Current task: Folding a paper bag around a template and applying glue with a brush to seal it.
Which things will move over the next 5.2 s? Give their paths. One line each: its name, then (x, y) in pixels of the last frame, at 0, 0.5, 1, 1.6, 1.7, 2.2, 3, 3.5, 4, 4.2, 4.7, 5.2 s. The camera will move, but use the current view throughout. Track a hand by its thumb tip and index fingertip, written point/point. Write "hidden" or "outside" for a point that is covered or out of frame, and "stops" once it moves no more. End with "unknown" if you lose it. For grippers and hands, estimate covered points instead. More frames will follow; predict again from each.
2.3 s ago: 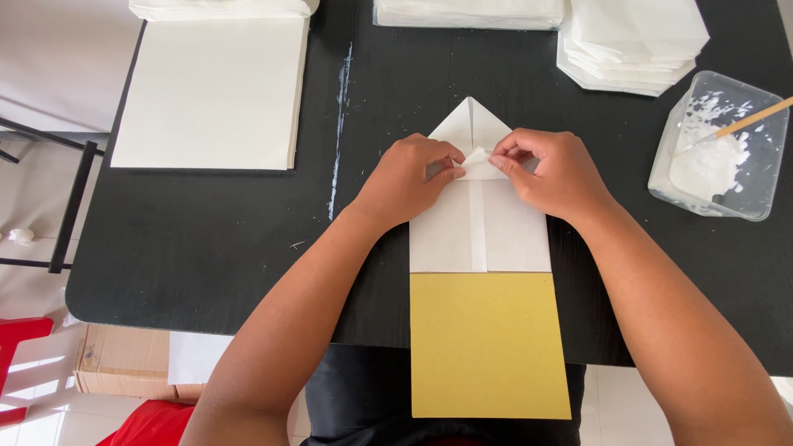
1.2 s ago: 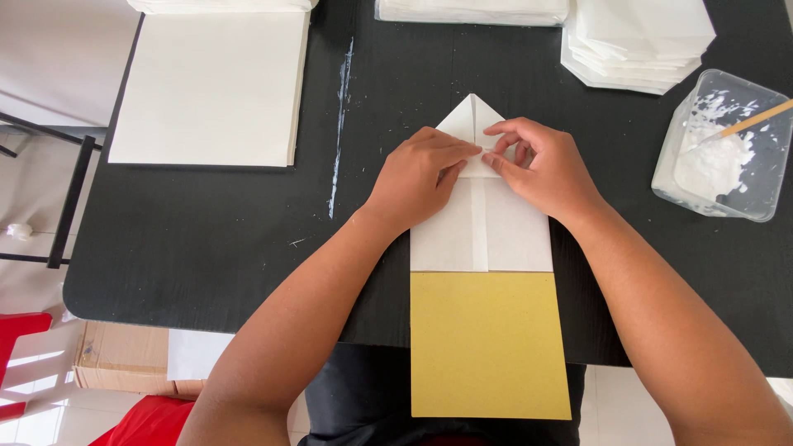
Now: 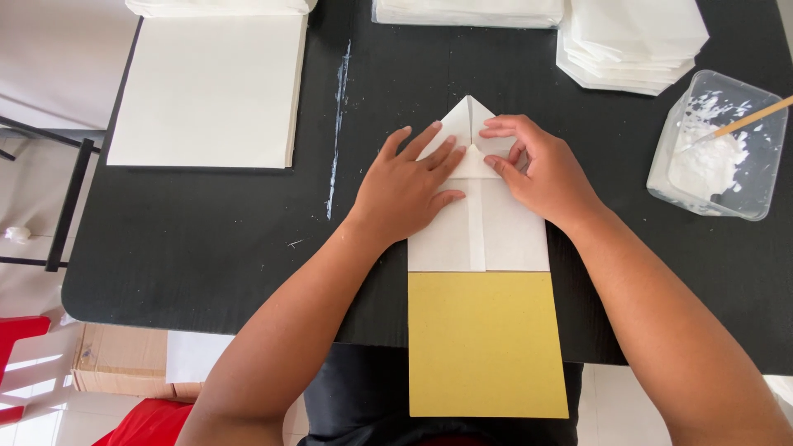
left hand: (467, 193)/(464, 153) (460, 199)/(450, 164) (469, 214)/(460, 167) (453, 173)/(466, 166) (452, 168)/(461, 161) (456, 175)/(459, 162) (482, 226)/(464, 154) (486, 225)/(441, 170) (490, 232)/(479, 160) (504, 222)/(481, 164) (492, 182)/(480, 142) (473, 186)/(444, 128)
right hand: (491, 159)/(485, 124) (492, 159)/(483, 117) (478, 174)/(464, 147) (487, 170)/(487, 158) (488, 169)/(488, 160) (498, 149)/(495, 142) (503, 171)/(501, 131) (503, 170)/(502, 134) (499, 172)/(501, 134) (508, 166)/(508, 130) stops

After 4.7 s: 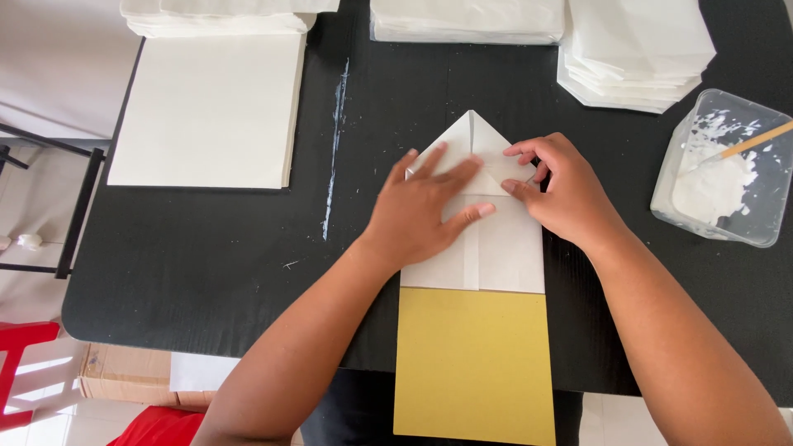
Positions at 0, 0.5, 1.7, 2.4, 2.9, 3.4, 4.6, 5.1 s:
white paper bag: (472, 213) (471, 213) (470, 214) (476, 212) (483, 226) (489, 234) (490, 222) (487, 219)
yellow card template: (473, 363) (475, 363) (473, 365) (474, 362) (487, 373) (503, 379) (501, 374) (498, 372)
left hand: (489, 207)/(477, 165) (470, 210)/(441, 150) (453, 195)/(439, 145) (467, 139)/(458, 122) (470, 137)/(476, 123) (473, 134)/(479, 132) (480, 135)/(482, 131) (482, 126)/(480, 126)
right hand: (508, 187)/(508, 154) (511, 186)/(506, 155) (500, 174)/(503, 146) (495, 188)/(510, 142) (494, 205)/(500, 142) (497, 210)/(501, 149) (498, 195)/(478, 172) (499, 195)/(472, 174)

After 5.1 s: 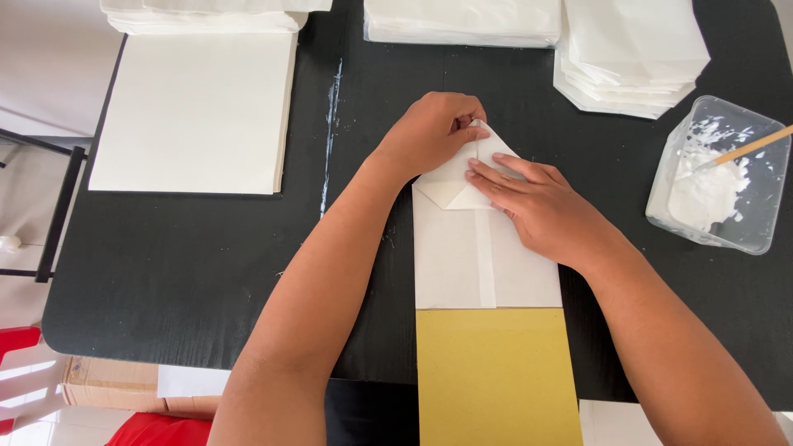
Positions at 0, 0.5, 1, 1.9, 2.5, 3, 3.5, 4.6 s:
left hand: (480, 131)/(479, 131) (477, 148)/(486, 128) (481, 140)/(481, 138) (469, 151)/(482, 134) (473, 154)/(486, 138) (480, 157)/(495, 144) (487, 150)/(495, 147) (477, 157)/(487, 142)
right hand: (497, 202)/(470, 180) (495, 202)/(470, 182) (497, 202)/(472, 182) (496, 202)/(470, 181) (495, 202)/(481, 176) (494, 202)/(484, 179) (494, 201)/(485, 179) (486, 215)/(485, 181)

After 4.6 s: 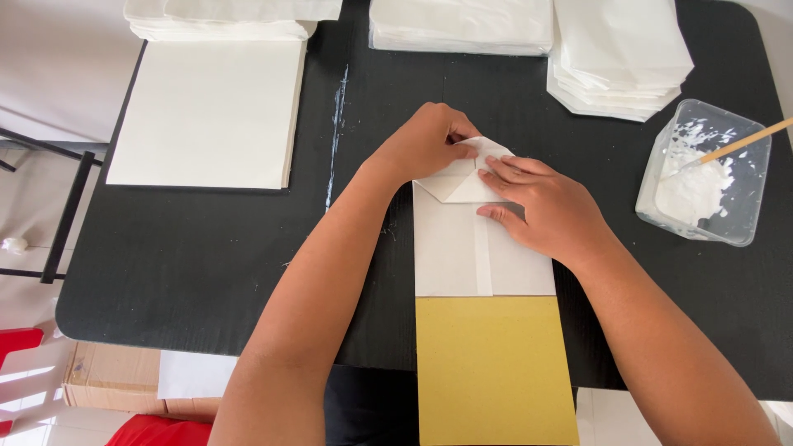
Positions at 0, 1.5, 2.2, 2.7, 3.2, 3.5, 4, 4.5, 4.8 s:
left hand: (475, 155)/(484, 142) (478, 147)/(485, 146) (471, 158)/(479, 150) (475, 180)/(480, 154) (459, 169)/(472, 160) (457, 174)/(469, 164) (471, 189)/(480, 167) (475, 197)/(473, 154) (465, 190)/(447, 155)
right hand: (483, 209)/(482, 178) (477, 210)/(472, 171) (478, 191)/(473, 163) (481, 184)/(508, 158) (482, 183)/(486, 159) (482, 183)/(483, 168) (485, 187)/(483, 171) (487, 191)/(482, 168) (486, 186)/(501, 151)

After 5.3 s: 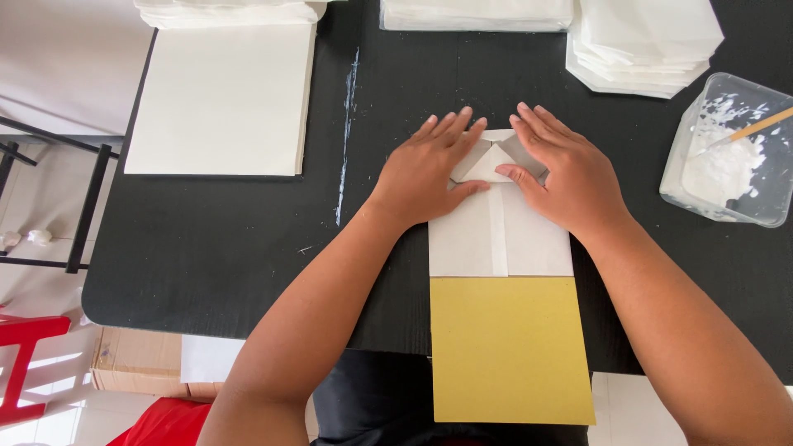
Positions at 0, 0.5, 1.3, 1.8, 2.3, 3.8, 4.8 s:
yellow card template: (509, 348) (508, 347) (511, 346) (515, 333) (517, 334) (516, 339) (510, 344)
left hand: (490, 186)/(479, 122) (484, 168)/(489, 143) (483, 193)/(473, 165) (486, 198)/(474, 171) (487, 186)/(475, 168) (483, 183)/(474, 167) (477, 197)/(476, 176)
right hand: (500, 169)/(513, 121) (500, 172)/(511, 133) outside outside outside outside outside

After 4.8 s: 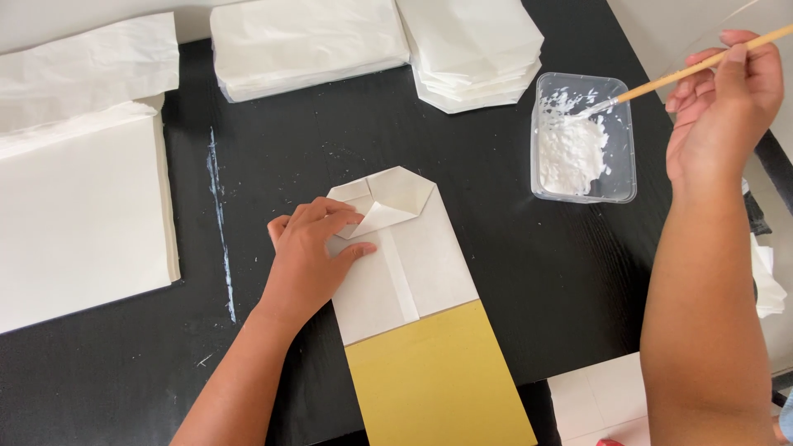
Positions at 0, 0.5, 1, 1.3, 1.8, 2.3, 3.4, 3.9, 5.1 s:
white paper bag: (395, 253) (399, 275) (388, 279) (383, 273) (365, 276) (376, 275) stops
yellow card template: (436, 389) (413, 411) (427, 417) (434, 410) (409, 412) (426, 415) (429, 424) (429, 418) (411, 412)
wooden glue brush: (694, 69) (661, 77) (589, 106) (491, 190) (489, 177) (474, 191) (642, 84) (509, 149) (459, 195)
left hand: (368, 247)/(361, 226) (399, 260)/(388, 230) (444, 333)/(399, 266) (451, 338)/(401, 264) (383, 286)/(396, 298) (431, 301)/(417, 271) (466, 326)/(437, 289) (452, 317)/(414, 266) (401, 285)/(403, 276)
right hand: (737, 50)/(723, 43) (707, 60)/(683, 61) (639, 102)/(627, 84) (499, 170)/(500, 157) (514, 155)/(510, 144) (469, 180)/(476, 169) (690, 67)/(674, 64) (528, 129)/(537, 107) (426, 204)/(437, 190)

